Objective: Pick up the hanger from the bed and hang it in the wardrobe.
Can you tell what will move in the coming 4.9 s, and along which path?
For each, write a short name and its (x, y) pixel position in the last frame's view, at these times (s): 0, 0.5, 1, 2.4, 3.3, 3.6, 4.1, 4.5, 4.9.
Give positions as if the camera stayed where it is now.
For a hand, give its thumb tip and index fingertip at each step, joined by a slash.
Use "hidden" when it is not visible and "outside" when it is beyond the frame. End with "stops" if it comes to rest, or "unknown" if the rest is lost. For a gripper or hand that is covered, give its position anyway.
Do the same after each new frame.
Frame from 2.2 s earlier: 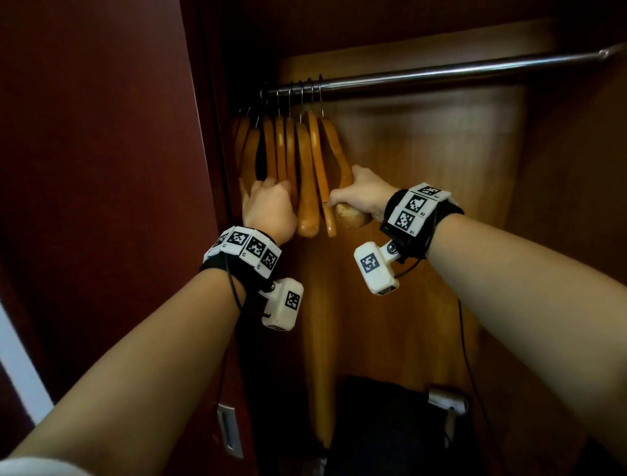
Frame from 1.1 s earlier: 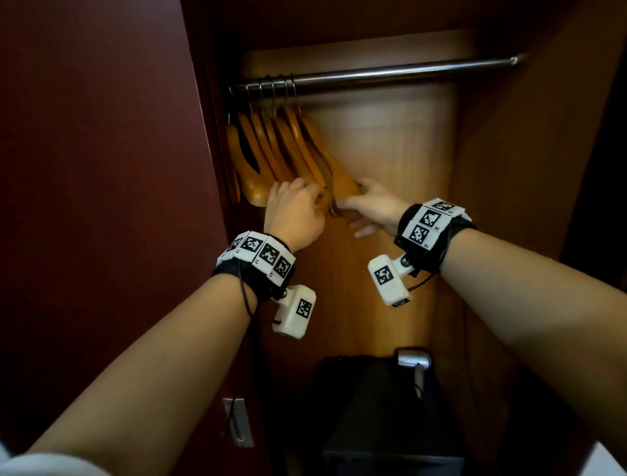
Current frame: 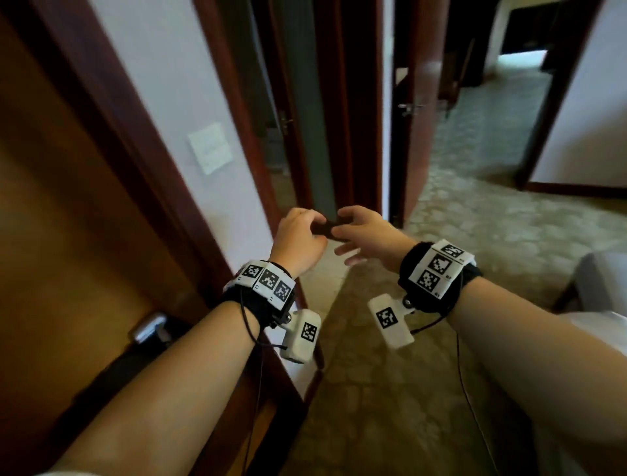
left hand: (319, 240)/(326, 224) (556, 243)/(570, 234) outside outside outside outside outside outside outside
right hand: (331, 231)/(339, 213) (592, 263)/(595, 254) outside outside outside outside outside outside outside

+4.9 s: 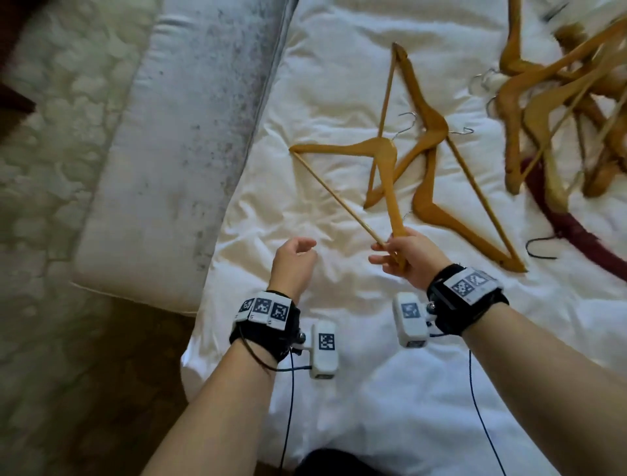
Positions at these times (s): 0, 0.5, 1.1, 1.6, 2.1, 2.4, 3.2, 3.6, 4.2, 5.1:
slim light wooden hanger: (382, 154) (480, 195) outside outside hidden hidden hidden hidden hidden hidden
left hand: (310, 254)/(317, 241) (442, 333)/(445, 306) outside unknown
right hand: (388, 247)/(389, 237) (536, 344)/(541, 333) outside outside outside unknown

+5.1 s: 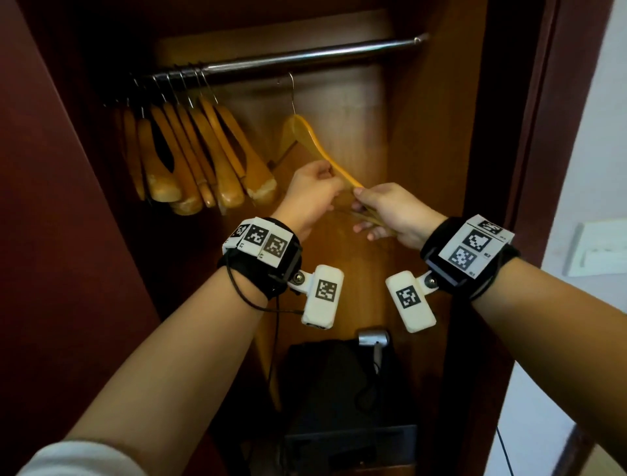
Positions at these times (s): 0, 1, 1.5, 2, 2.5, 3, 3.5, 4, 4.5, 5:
slim light wooden hanger: (302, 133) (238, 108) (235, 115) (232, 117) (228, 118) (253, 148) (253, 148) hidden hidden hidden
left hand: (345, 183)/(332, 162) (268, 157)/(270, 143) (282, 152)/(282, 142) (270, 166)/(274, 154) (278, 171)/(278, 161) (319, 189)/(331, 180) (423, 270)/(441, 263) outside unknown
right hand: (354, 188)/(351, 203) (281, 142)/(281, 158) (277, 154)/(276, 168) (280, 180)/(269, 185) (281, 178)/(277, 187) (325, 201)/(313, 205) (461, 281)/(450, 284) outside unknown

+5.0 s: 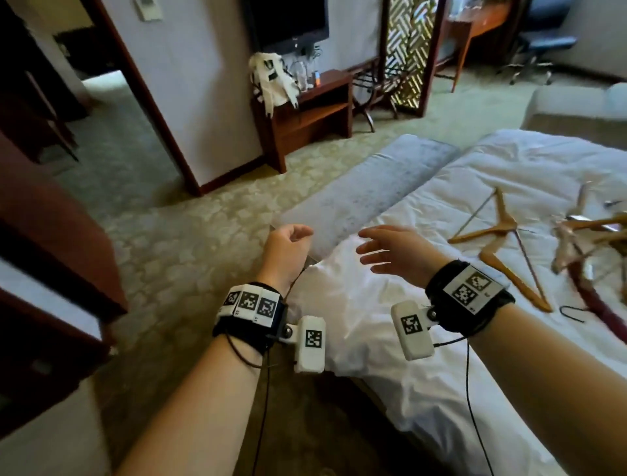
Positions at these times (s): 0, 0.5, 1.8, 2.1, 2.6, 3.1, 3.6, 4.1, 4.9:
orange-brown wooden hanger: (489, 255) (489, 255) (489, 255) (487, 252) (485, 255) (484, 257) (516, 234) (618, 154) outside
left hand: (307, 236)/(313, 229) (464, 225)/(473, 221) (507, 252)/(513, 253) (497, 260)/(502, 261) (495, 263)/(501, 264) (501, 262)/(506, 264) (528, 246)/(536, 248) (580, 198)/(583, 199) outside
right hand: (365, 231)/(360, 235) (534, 237)/(522, 241) (539, 278)/(539, 279) (526, 288)/(529, 284) (517, 290)/(520, 288) (515, 296)/(518, 297) (539, 275)/(547, 278) (607, 208)/(611, 212) outside

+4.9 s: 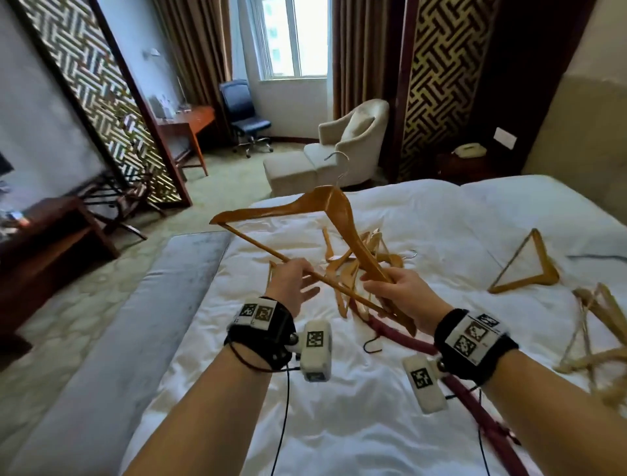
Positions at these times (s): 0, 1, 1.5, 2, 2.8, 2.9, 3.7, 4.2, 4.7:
orange-brown wooden hanger: (333, 203) outside hidden hidden hidden hidden hidden hidden hidden
left hand: (310, 269)/(311, 268) outside unknown
right hand: (365, 284)/(361, 284) outside unknown

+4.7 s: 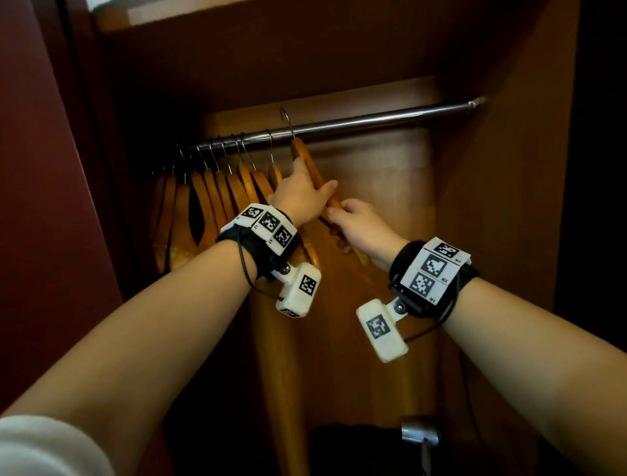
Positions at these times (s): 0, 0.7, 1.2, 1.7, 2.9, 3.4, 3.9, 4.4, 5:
orange-brown wooden hanger: (304, 157) (292, 172) (287, 177) (284, 197) hidden hidden hidden hidden hidden
left hand: (339, 178)/(307, 161) (323, 202)/(302, 182) (318, 216)/(301, 194) (328, 251)/(319, 226) unknown
right hand: (327, 207)/(328, 218) (311, 220)/(314, 229) (303, 231)/(301, 232) (326, 272)/(334, 257) unknown

